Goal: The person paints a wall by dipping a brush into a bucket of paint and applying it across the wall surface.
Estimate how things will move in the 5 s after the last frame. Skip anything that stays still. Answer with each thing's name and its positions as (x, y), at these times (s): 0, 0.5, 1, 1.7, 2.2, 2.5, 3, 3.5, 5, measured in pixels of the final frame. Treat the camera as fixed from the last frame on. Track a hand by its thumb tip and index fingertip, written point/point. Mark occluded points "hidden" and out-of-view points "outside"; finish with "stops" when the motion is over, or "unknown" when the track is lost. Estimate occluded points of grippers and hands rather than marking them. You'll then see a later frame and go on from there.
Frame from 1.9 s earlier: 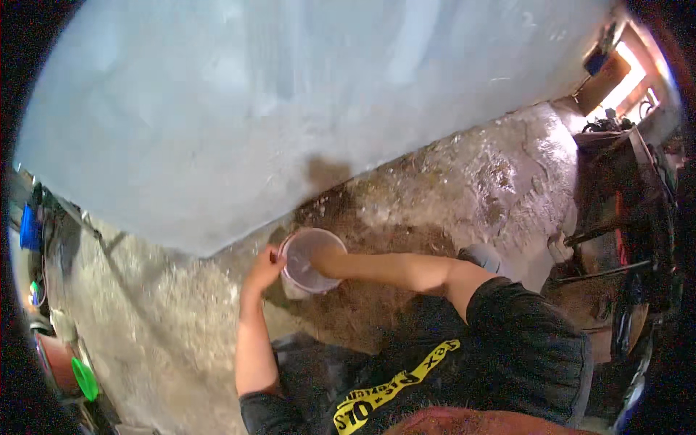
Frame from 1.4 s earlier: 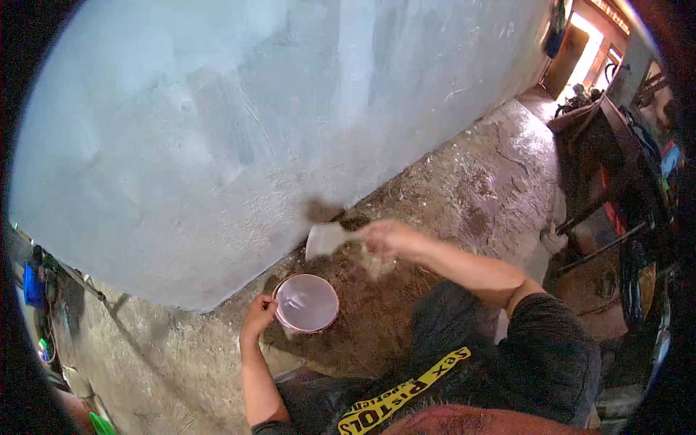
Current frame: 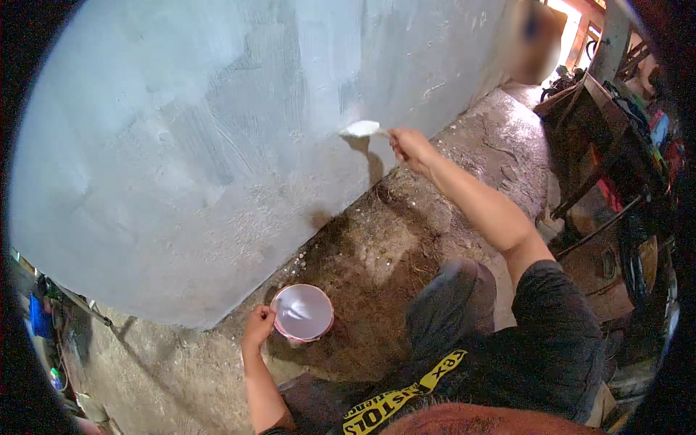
white paintbrush: (364, 129) (368, 24) (377, 79) (382, 111) (379, 86) (307, 294) (303, 311) (300, 304) hidden
right hand: (390, 125)/(389, 134) (400, 51)/(400, 61) (401, 76)/(404, 85) (411, 108)/(411, 116) (402, 90)/(400, 102) (334, 283)/(320, 279) (314, 311)/(312, 309) (308, 300)/(315, 297) outside

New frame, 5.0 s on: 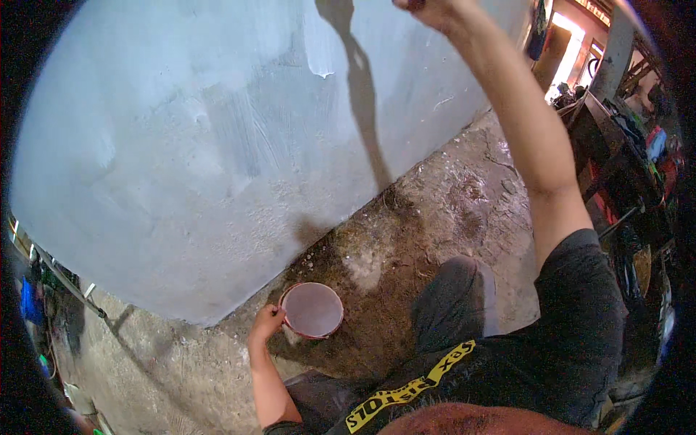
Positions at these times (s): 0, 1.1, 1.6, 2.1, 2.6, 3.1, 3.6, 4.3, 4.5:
white paintbrush: hidden (340, 107) (316, 49) (321, 176) (286, 70) (287, 158) (283, 153) (283, 16) (289, 185)
small red and white paint bucket: (311, 310) (314, 308) (315, 307) (314, 309) (313, 312) (298, 324) stops
left hand: (285, 310)/(282, 316) (288, 308)/(283, 315) (287, 308)/(282, 314) (291, 310)/(285, 314) (298, 303)/(296, 309) (287, 312)/(287, 319) (290, 316)/(289, 323) (279, 327)/(274, 329) (278, 330)/(273, 332)
right hand: outside (364, 132)/(364, 150) (347, 54)/(347, 68) (343, 173)/(346, 192) (318, 105)/(309, 123) (302, 164)/(298, 177) (304, 173)/(295, 187) (309, 37)/(296, 59) (311, 191)/(307, 210)

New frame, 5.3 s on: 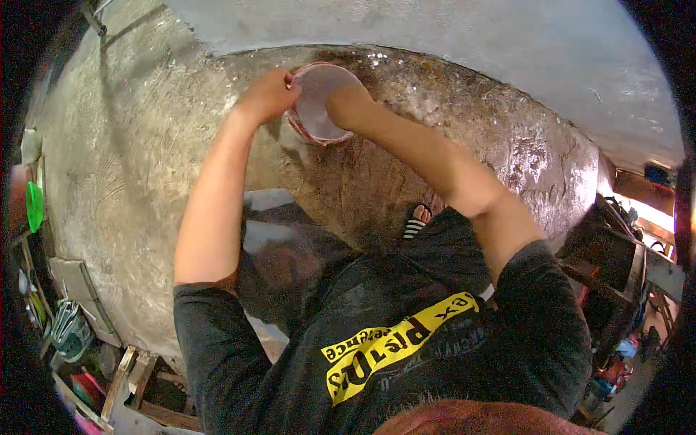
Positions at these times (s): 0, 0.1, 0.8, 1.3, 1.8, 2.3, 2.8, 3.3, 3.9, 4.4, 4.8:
white paintbrush: hidden hidden (328, 109) (444, 0) hidden outside hidden hidden outside hidden hidden
left hand: (297, 89)/(288, 86) (296, 90)/(288, 86) (297, 96)/(287, 91) (293, 97)/(284, 92) (296, 97)/(287, 91) (299, 97)/(289, 91) (305, 96)/(294, 88) (304, 97)/(294, 91) (304, 98)/(296, 91) stops
right hand: (334, 113)/(335, 111) (327, 116)/(331, 114) (348, 110)/(352, 107) (475, 44)/(462, 49) unknown

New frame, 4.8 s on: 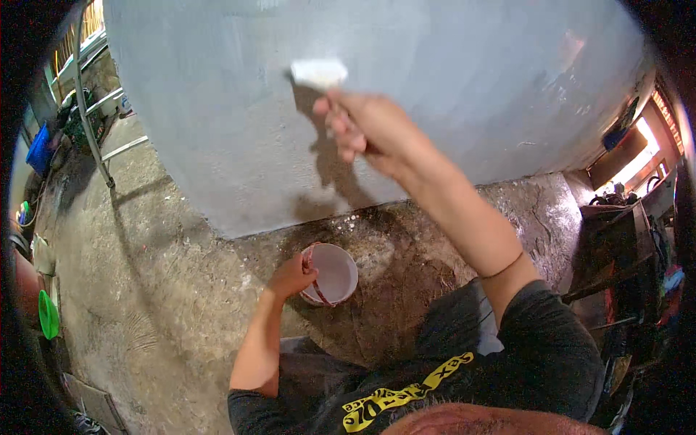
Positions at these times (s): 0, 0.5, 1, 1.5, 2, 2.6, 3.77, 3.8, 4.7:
white paintbrush: (321, 76) (300, 146) (276, 78) (281, 55) (263, 27) (307, 246) (313, 274) (315, 275) (249, 153)
small red and white paint bucket: (327, 274) (326, 275) (313, 283) (303, 284) (301, 287) (299, 283) (298, 279) (299, 280) (300, 287)
left hand: (315, 273)/(306, 265) (320, 270)/(313, 268) (320, 275)/(310, 272) (308, 275)/(300, 275) (289, 276)/(280, 275) (274, 271)/(265, 271) (270, 268)/(269, 269) (271, 268)/(271, 268) (247, 248)/(242, 259)
right hand: (334, 93)/(320, 115) (305, 157)/(295, 179) (278, 110)/(269, 135) (282, 101)/(275, 125) (264, 53)/(255, 83) (336, 253)/(329, 243) (331, 274)/(337, 271) (335, 272)/(340, 270) (265, 177)/(260, 184)

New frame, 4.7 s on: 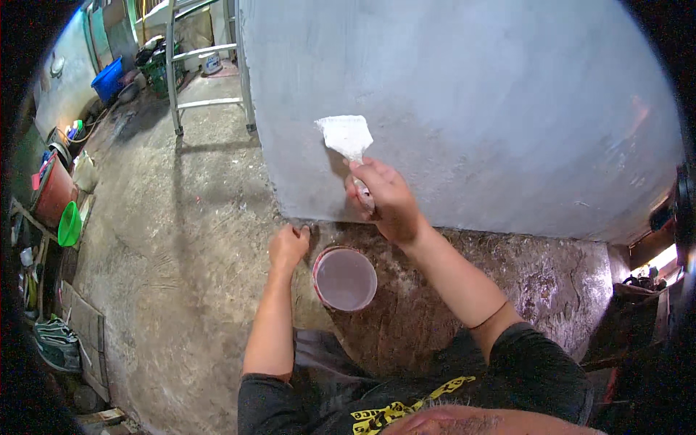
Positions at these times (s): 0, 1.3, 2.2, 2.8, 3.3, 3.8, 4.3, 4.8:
white paintbrush: (349, 139) (333, 2) outside (320, 107) (372, 187) (446, 227) (477, 229) (480, 229)
small red and white paint bucket: (345, 278) (345, 278) (345, 278) (345, 278) (349, 277) (362, 281) (407, 270) (423, 270)
left hand: (306, 228)/(297, 237) (317, 231)/(307, 242) (316, 233)/(306, 242) (320, 240)/(308, 250) (328, 258)/(316, 259) (349, 266)/(341, 265) (385, 253)/(380, 256) (413, 259)/(408, 261)
right hand: (359, 164)/(350, 169) (336, 11)/(330, 39) outside (317, 124)/(305, 142) (374, 206)/(365, 221) (454, 247)/(447, 253) (482, 245)/(471, 256) (493, 248)/(486, 249)

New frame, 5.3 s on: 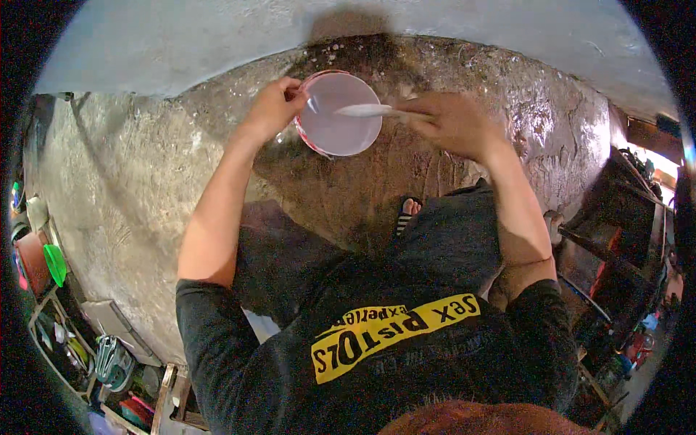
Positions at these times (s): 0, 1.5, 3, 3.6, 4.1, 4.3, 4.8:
white paintbrush: (370, 110) (378, 104) (582, 42) hidden (606, 26) hidden (594, 46)
small red and white paint bucket: (338, 114) (359, 110) (283, 173) (325, 144) (331, 144) (321, 141) (336, 147)
left hand: (306, 95)/(302, 92) (312, 98)/(312, 99) (207, 171)/(210, 177) (253, 127)/(254, 132) (270, 120)/(274, 129) stops
right hand: (410, 117)/(402, 103) (411, 108)/(405, 117) (589, 58)/(581, 64) unknown

